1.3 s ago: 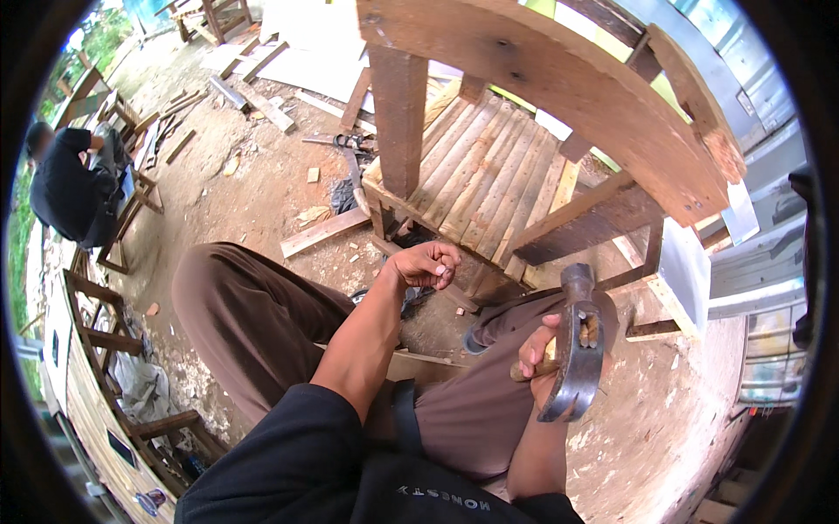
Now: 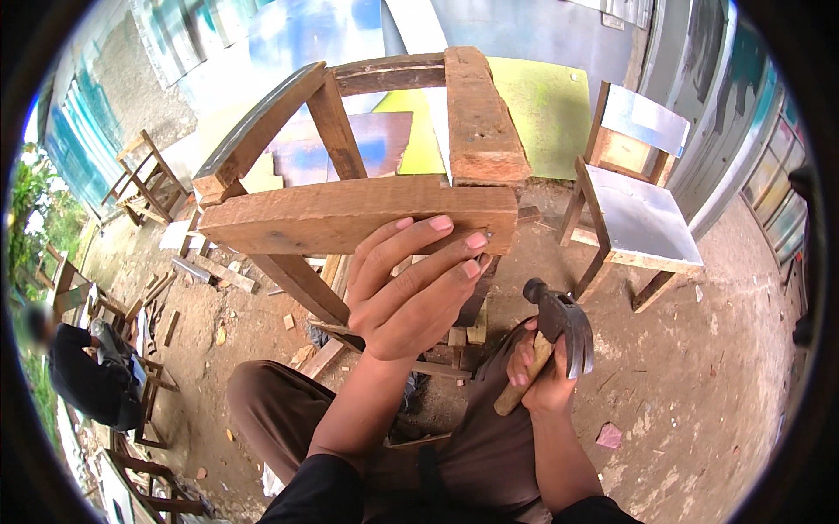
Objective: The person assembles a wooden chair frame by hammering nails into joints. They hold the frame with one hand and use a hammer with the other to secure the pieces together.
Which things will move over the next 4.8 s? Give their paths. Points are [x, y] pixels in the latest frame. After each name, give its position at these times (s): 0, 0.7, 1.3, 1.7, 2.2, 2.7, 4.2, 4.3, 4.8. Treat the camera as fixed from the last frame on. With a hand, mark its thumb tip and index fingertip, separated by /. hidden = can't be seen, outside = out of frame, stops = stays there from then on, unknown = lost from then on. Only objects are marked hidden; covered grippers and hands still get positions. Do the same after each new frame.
claw hammer with wooden handle: [551, 335] [550, 335] [549, 337] [552, 362] [509, 377] [507, 370] [538, 367] [538, 363] [520, 373]
left hand: [479, 257]/[473, 260] [487, 265]/[484, 265] [490, 249]/[485, 250] [477, 259]/[488, 252] [476, 255]/[486, 247] [478, 254]/[487, 242] [457, 247]/[485, 236] [435, 245]/[479, 221] [432, 258]/[484, 129]
right hand: [573, 336]/[531, 324] [570, 336]/[527, 326] [567, 338]/[526, 328] [561, 351]/[530, 341] [486, 372]/[497, 358] [487, 388]/[496, 352] [493, 375]/[505, 348] [492, 373]/[504, 346] [486, 366]/[497, 349]

